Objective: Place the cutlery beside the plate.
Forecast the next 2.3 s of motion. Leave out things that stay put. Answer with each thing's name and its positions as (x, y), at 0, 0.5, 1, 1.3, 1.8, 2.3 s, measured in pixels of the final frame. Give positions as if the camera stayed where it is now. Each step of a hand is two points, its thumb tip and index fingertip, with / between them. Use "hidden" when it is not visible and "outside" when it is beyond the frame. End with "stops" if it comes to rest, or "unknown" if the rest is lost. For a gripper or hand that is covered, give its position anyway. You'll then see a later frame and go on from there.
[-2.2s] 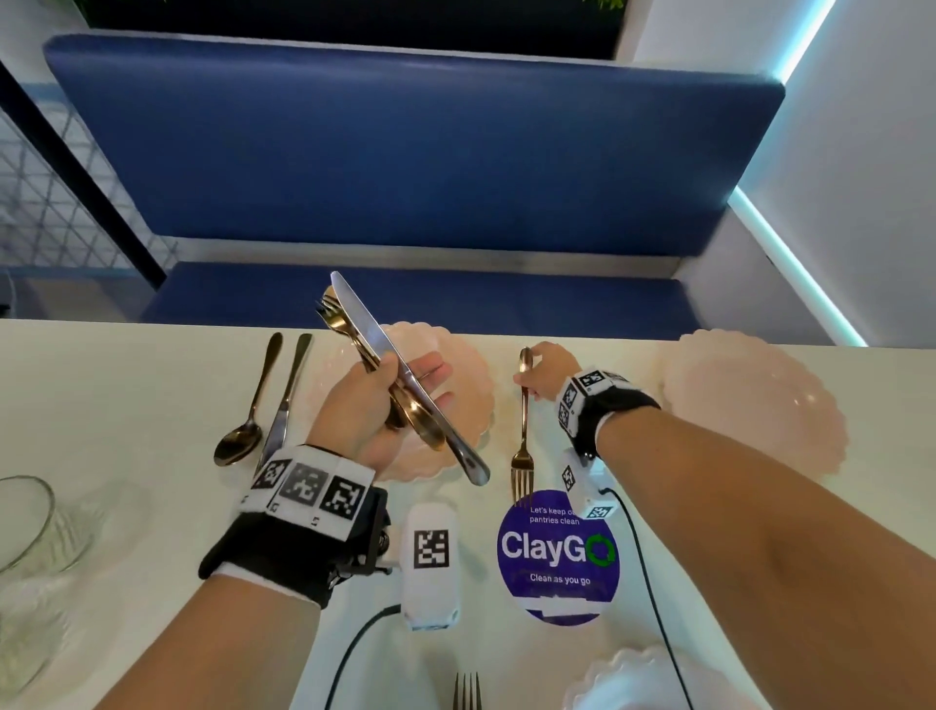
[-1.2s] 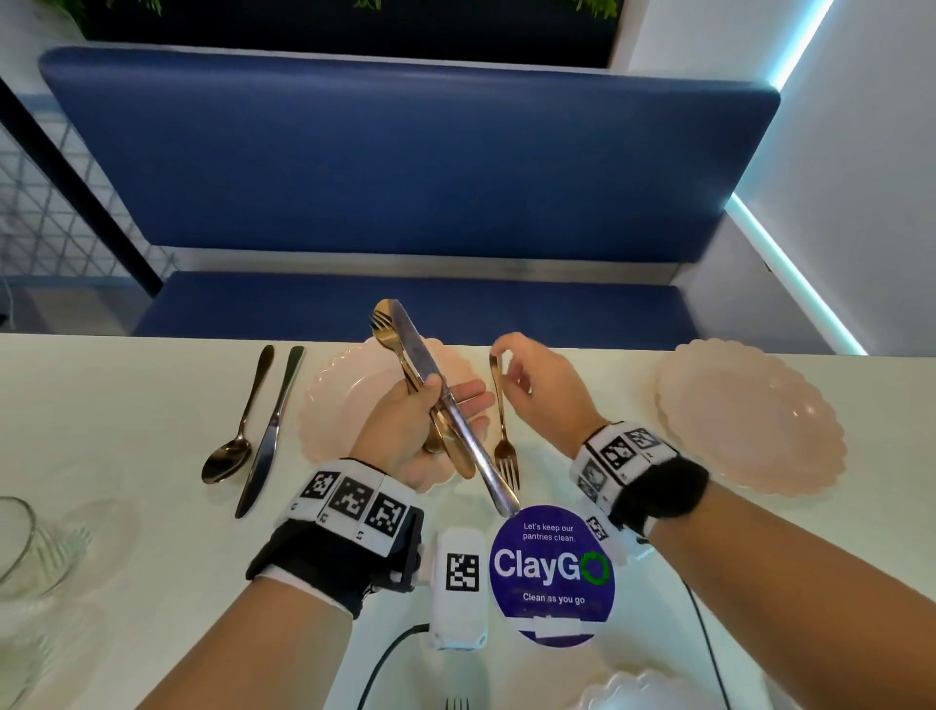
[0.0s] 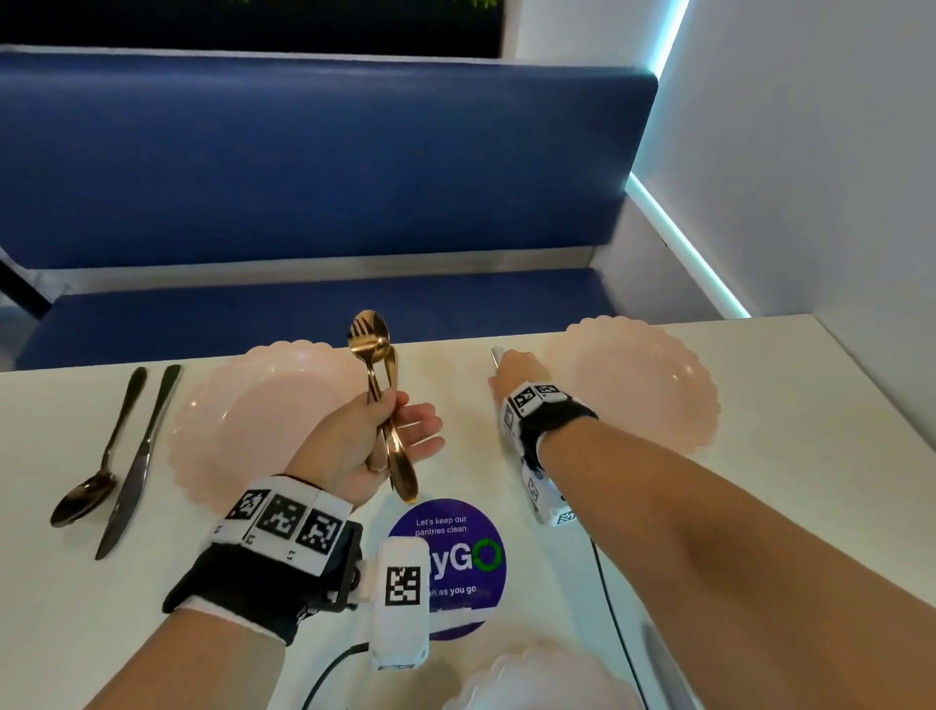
silver table knife: (502, 384) (513, 423) (514, 410) (529, 427) stops
gold spoon: (383, 405) (377, 395) (396, 397) (405, 394) (451, 386) (494, 379)
gold fork: (377, 395) (370, 386) (391, 389) (400, 404) (409, 410) (418, 417)
left hand: (391, 391)/(411, 400) (384, 379)/(405, 386) (405, 381)/(428, 385) (413, 386)/(438, 385) (463, 426)/(468, 435) (398, 430)/(393, 457)
right hand: (502, 377)/(501, 356) (509, 385)/(513, 382) (515, 374)/(517, 373) (491, 334)/(479, 327) (443, 407)/(435, 412) (491, 367)/(491, 381)

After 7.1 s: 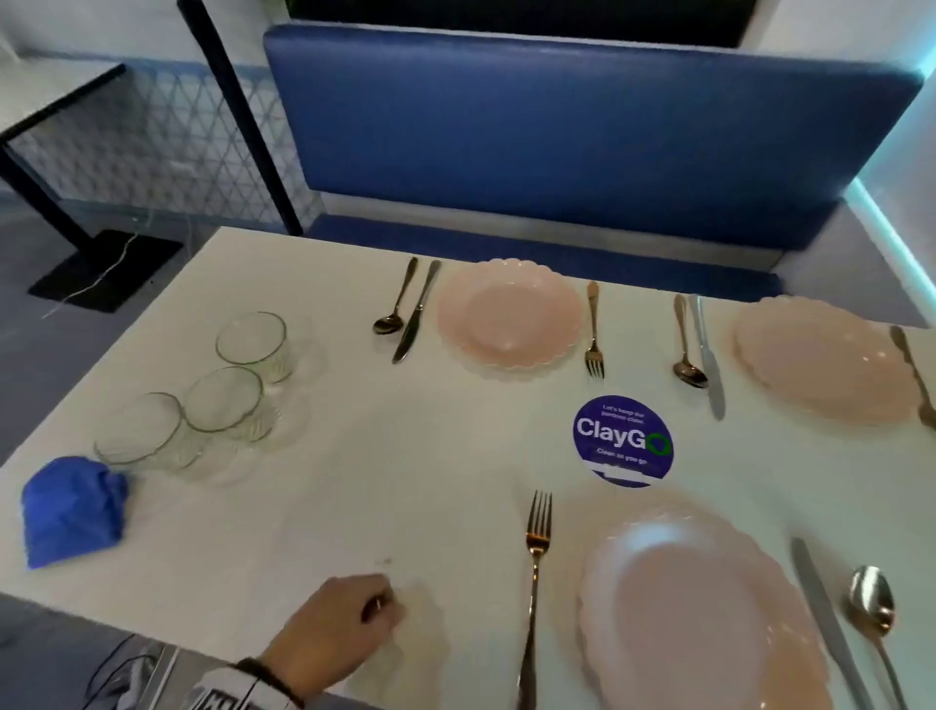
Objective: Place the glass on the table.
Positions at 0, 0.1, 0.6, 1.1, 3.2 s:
clear drinking glass: (230, 405) (230, 405) (230, 405) hidden (356, 380)

